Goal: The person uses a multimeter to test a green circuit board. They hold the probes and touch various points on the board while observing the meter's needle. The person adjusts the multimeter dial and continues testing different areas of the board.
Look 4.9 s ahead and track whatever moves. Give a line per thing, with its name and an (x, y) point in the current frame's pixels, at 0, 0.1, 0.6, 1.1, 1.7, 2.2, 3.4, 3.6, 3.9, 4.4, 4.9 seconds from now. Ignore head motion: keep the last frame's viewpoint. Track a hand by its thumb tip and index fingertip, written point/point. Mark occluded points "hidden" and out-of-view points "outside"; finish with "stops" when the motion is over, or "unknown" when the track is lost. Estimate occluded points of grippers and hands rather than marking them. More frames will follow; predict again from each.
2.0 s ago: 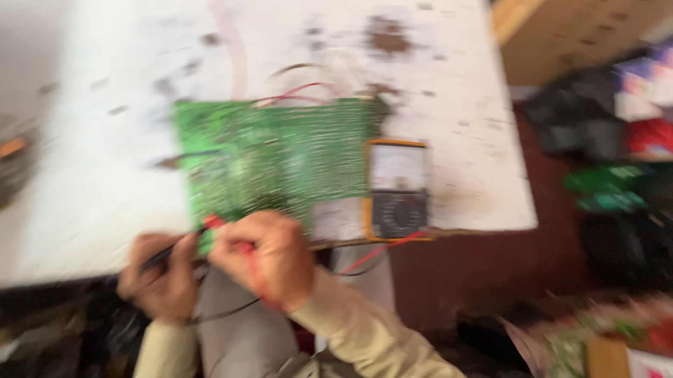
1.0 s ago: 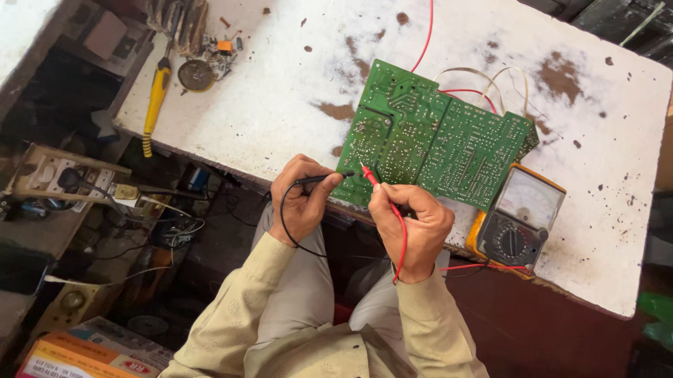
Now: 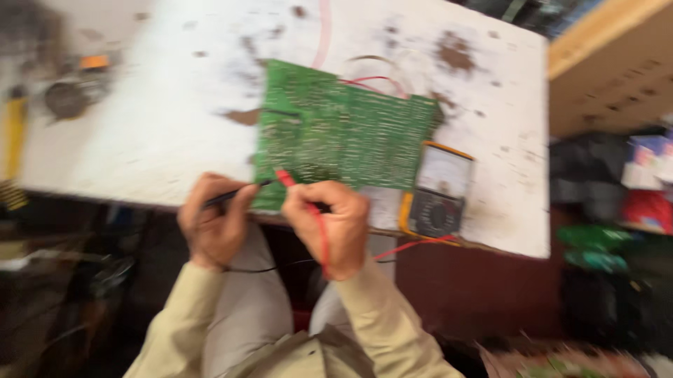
red multimeter probe: (299, 193) (297, 194) (386, 190) (458, 212) (378, 219) (303, 197) (297, 195) stops
left hand: (252, 188)/(242, 189) (250, 188)/(240, 189) (249, 189)/(235, 194) (247, 188)/(231, 195) (253, 187)/(244, 189) (259, 187)/(247, 189) (253, 189)/(244, 191) (247, 191)/(237, 192) (246, 192)/(233, 198) stops
right hand: (291, 193)/(298, 192) (291, 193)/(300, 194) (383, 207)/(384, 199) (437, 219)/(446, 211) (384, 225)/(397, 212) (298, 192)/(304, 191) (290, 191)/(299, 192) (287, 193)/(299, 196) (285, 197)/(298, 198) stops

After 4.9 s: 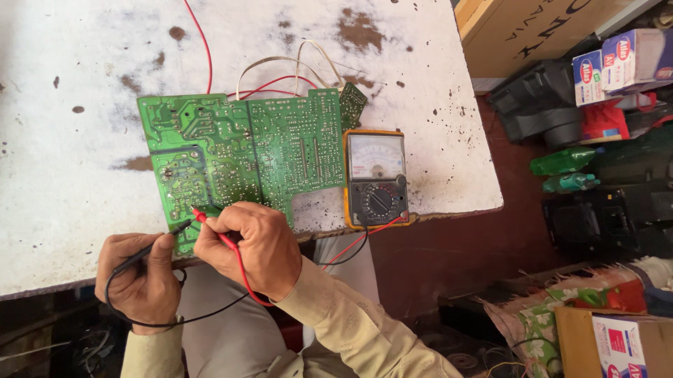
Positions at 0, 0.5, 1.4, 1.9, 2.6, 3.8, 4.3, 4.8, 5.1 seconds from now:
red multimeter probe: (213, 229) (217, 228) (217, 227) (218, 229) (217, 229) (224, 219) (229, 230) (218, 225) (218, 223)
left hand: (167, 233)/(155, 246) (166, 233)/(155, 247) (166, 231)/(159, 245) (166, 232)/(156, 246) (165, 233)/(156, 246) (174, 225)/(163, 231) stops
right hand: (203, 230)/(219, 229) (203, 233)/(218, 231) (204, 232)/(220, 230) (206, 232)/(222, 232) (203, 233)/(223, 235) (221, 219)/(229, 217) (224, 227)/(236, 228) (210, 220)/(224, 224) (211, 219)/(224, 222)

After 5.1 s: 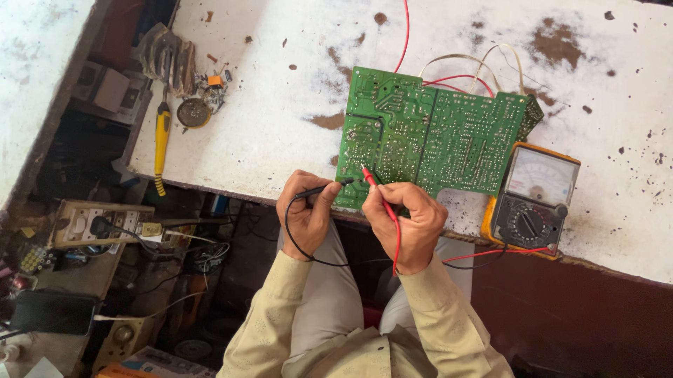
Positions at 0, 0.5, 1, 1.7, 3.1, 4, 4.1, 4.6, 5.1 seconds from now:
left hand: (338, 184)/(330, 186) (336, 184)/(328, 186) (336, 184)/(328, 187) (335, 186)/(326, 188) (337, 184)/(329, 188) (336, 186)/(328, 189) (336, 186)/(327, 189) (333, 188)/(325, 190) (326, 190)/(314, 192)

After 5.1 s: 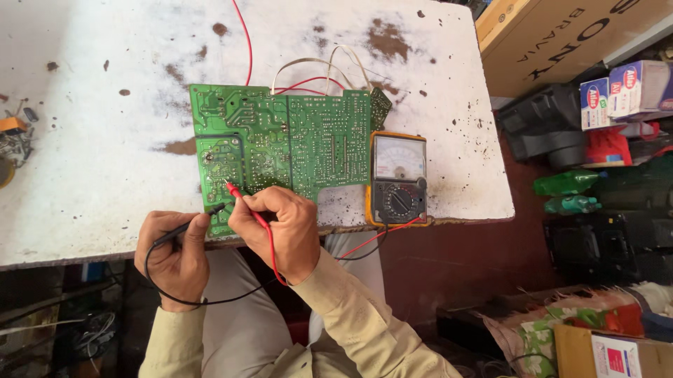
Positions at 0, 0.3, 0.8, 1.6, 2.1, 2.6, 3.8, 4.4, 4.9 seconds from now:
left hand: (204, 215)/(190, 221) (204, 215)/(191, 221) (207, 214)/(194, 220) (208, 211)/(199, 216) (212, 208)/(202, 213) (212, 207)/(202, 213) (209, 210)/(200, 215) (201, 215)/(191, 222) (203, 217)/(190, 222)

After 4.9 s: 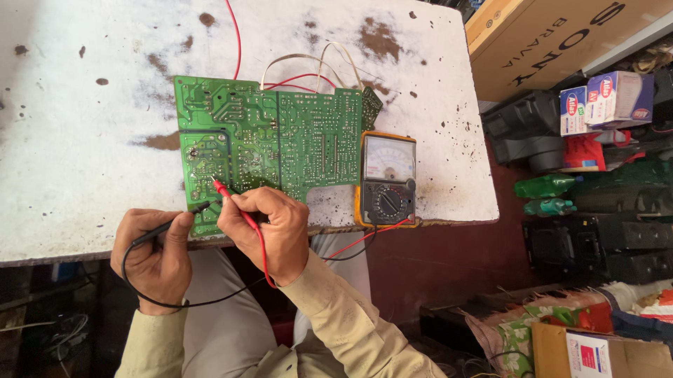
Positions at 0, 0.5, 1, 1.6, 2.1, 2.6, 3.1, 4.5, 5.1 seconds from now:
red multimeter probe: (236, 205) (237, 203) (412, 194) (404, 190) (245, 209) (241, 204) (235, 207) (238, 207) (416, 187)
left hand: (188, 215)/(174, 220) (188, 214)/(173, 220) (187, 213)/(174, 222) (189, 211)/(181, 217) (197, 210)/(187, 215) (197, 210)/(187, 214) (189, 214)/(178, 219) (192, 214)/(180, 219) (197, 209)/(189, 213)
right hand: (226, 200)/(242, 205) (237, 200)/(249, 199) (389, 203)/(400, 192) (395, 201)/(394, 190) (239, 207)/(251, 209) (233, 200)/(245, 202) (228, 205)/(242, 208) (229, 205)/(242, 208) (391, 192)/(401, 192)

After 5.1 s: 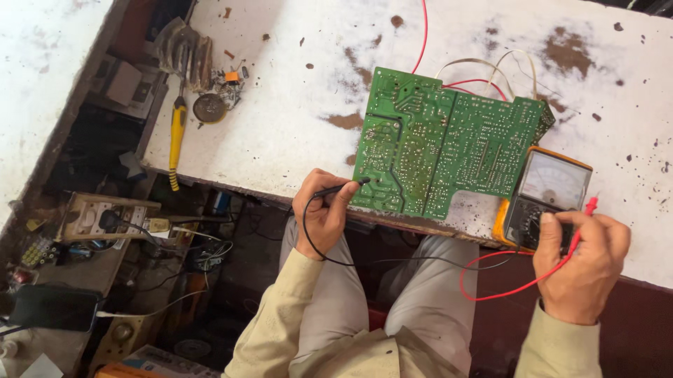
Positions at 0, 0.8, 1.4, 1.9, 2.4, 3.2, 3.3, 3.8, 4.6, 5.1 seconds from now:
red multimeter probe: (584, 222) (566, 222) (519, 227) (407, 201) (400, 200) stops
right hand: (547, 219)/(559, 222) (536, 226)/(548, 234) (519, 229)/(531, 223) (400, 198)/(410, 199) (395, 197)/(406, 200) stops

